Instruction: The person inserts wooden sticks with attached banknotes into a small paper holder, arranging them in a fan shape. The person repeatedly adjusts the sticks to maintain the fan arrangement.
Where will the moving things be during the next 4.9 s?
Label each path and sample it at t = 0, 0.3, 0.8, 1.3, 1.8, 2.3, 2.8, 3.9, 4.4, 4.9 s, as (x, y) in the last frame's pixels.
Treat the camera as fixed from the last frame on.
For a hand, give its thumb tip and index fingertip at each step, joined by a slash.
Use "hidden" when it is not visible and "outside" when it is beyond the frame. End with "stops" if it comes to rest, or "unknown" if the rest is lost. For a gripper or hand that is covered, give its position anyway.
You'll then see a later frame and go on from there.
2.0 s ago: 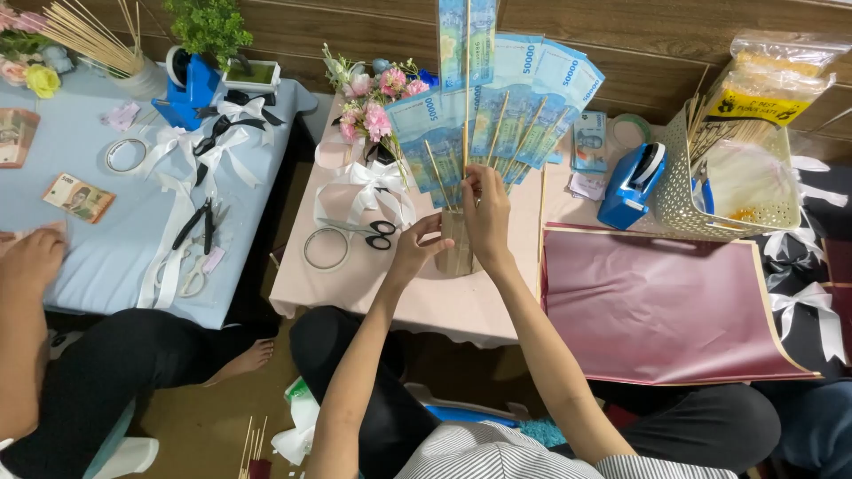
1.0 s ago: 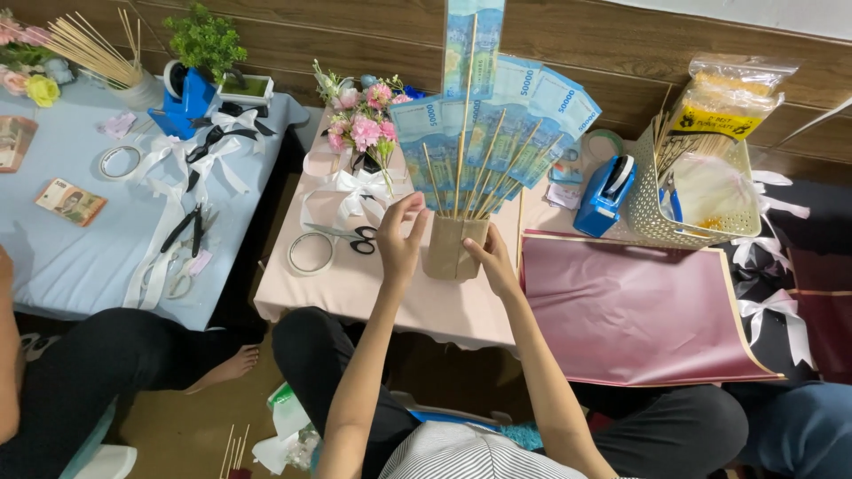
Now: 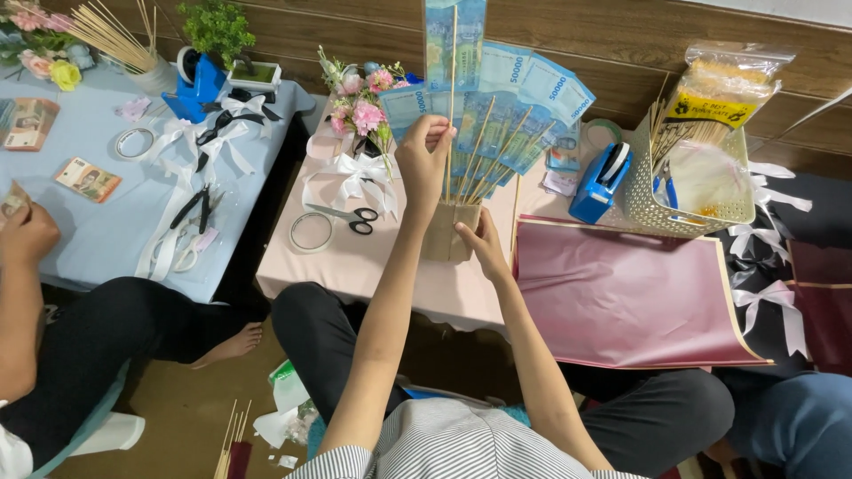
blue banknote on a wooden stick: (454, 61) (446, 63) (449, 71) (449, 82) (449, 92) (452, 101) (455, 99) (449, 110) (449, 111) (460, 112)
left hand: (452, 124)/(447, 122) (450, 128)/(443, 125) (450, 138)/(445, 136) (450, 146)/(446, 145) (451, 154)/(446, 154) (452, 163)/(447, 162) (455, 161)/(449, 159) (452, 173)/(447, 173) stops

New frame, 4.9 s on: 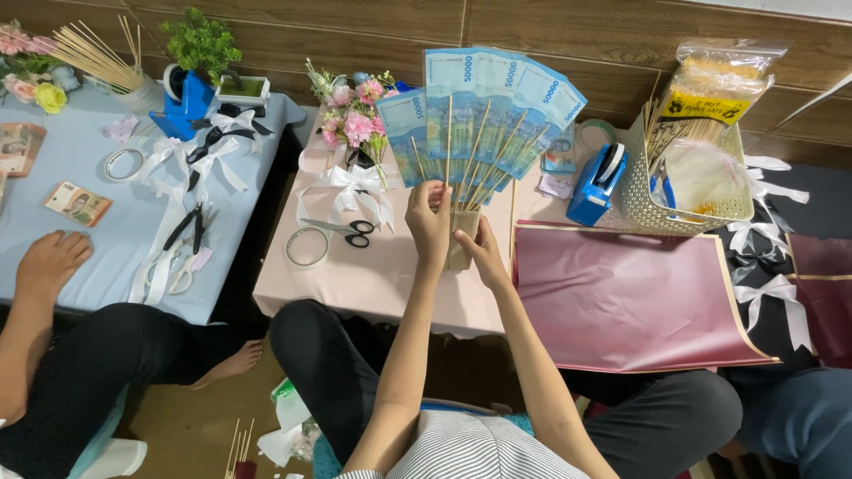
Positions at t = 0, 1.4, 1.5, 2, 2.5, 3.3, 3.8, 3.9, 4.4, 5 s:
blue banknote on a wooden stick: (450, 125) (444, 120) (444, 118) (439, 102) (441, 93) (437, 62) (438, 41) (437, 41) (433, 49) (443, 50)
left hand: (451, 187)/(442, 184) (447, 180)/(442, 182) (447, 179)/(442, 180) (444, 163)/(440, 164) (447, 154)/(443, 157) (443, 123)/(439, 124) (440, 101)/(438, 103) (441, 101)/(439, 103) (440, 107)/(435, 110) (446, 113)/(443, 114)

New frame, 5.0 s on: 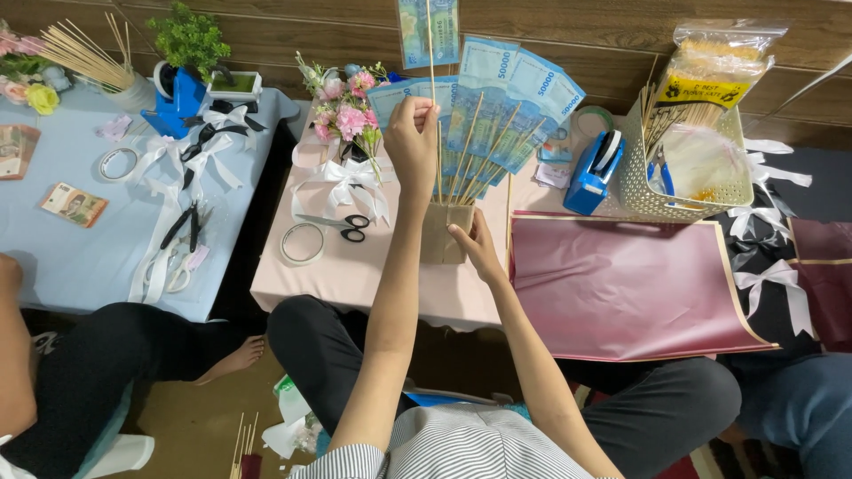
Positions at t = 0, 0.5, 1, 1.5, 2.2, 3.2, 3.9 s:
blue banknote on a wooden stick: (430, 40) (436, 44) (431, 35) (431, 38) (436, 41) (432, 57) (437, 65)
left hand: (436, 105)/(433, 106) (441, 107)/(437, 107) (435, 97)/(434, 100) (435, 100)/(434, 102) (439, 102)/(438, 105) (438, 118)/(435, 117) (441, 134)/(438, 133)

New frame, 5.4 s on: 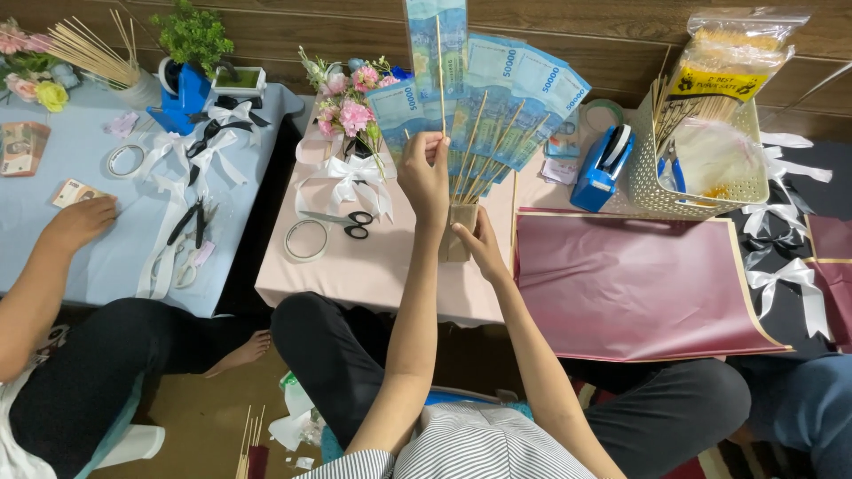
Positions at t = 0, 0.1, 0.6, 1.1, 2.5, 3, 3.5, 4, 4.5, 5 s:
blue banknote on a wooden stick: (439, 69) (440, 70) (435, 75) (435, 78) (437, 97) (445, 98) (437, 96) (441, 108) stops
left hand: (446, 136)/(442, 136) (446, 140)/(442, 139) (444, 141)/(440, 142) (444, 147)/(439, 146) (445, 166)/(442, 165) (450, 166)/(445, 165) (447, 164)/(442, 163) (447, 174)/(443, 173) stops

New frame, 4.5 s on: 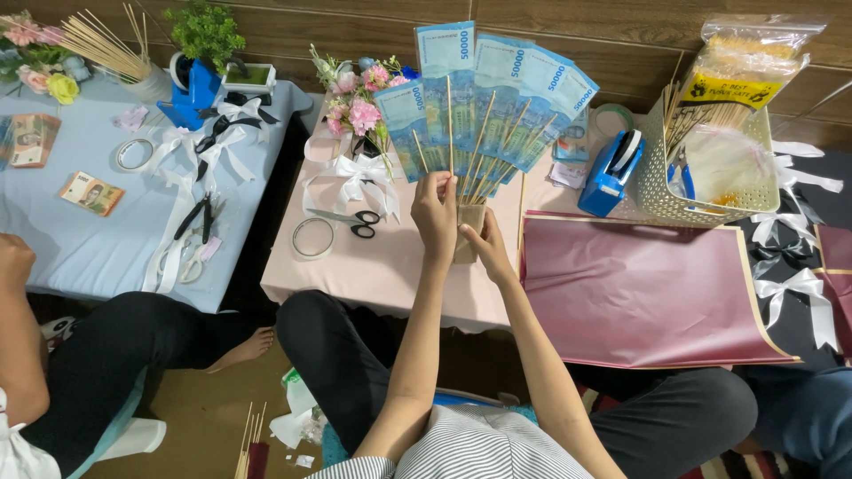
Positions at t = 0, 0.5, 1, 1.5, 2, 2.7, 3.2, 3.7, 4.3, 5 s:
blue banknote on a wooden stick: (449, 108) (448, 112) (450, 115) (453, 114) (457, 113) (463, 115) (463, 115) (458, 116) (455, 102) (419, 33)
left hand: (455, 177)/(449, 176) (455, 179)/(450, 179) (455, 182)/(449, 181) (456, 181)/(451, 180) (457, 183)/(447, 180) (444, 235)/(424, 217) (434, 212)/(429, 201) (457, 185)/(450, 184) (456, 172)/(449, 174) (434, 97)/(428, 101)

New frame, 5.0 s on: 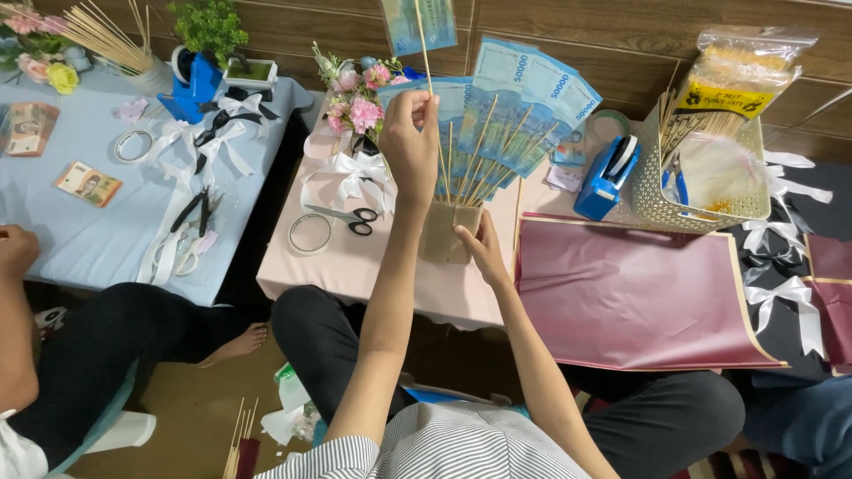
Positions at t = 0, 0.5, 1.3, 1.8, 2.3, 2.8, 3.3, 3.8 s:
blue banknote on a wooden stick: (422, 32) (431, 35) (444, 34) (445, 33) (446, 39) (449, 48) (448, 48) (451, 55)
left hand: (435, 95)/(430, 99) (437, 105)/(433, 107) (445, 102)/(441, 106) (447, 99)/(444, 107) (448, 105)/(443, 110) (452, 114)/(447, 118) (449, 116)/(444, 118) (450, 125)/(445, 125)

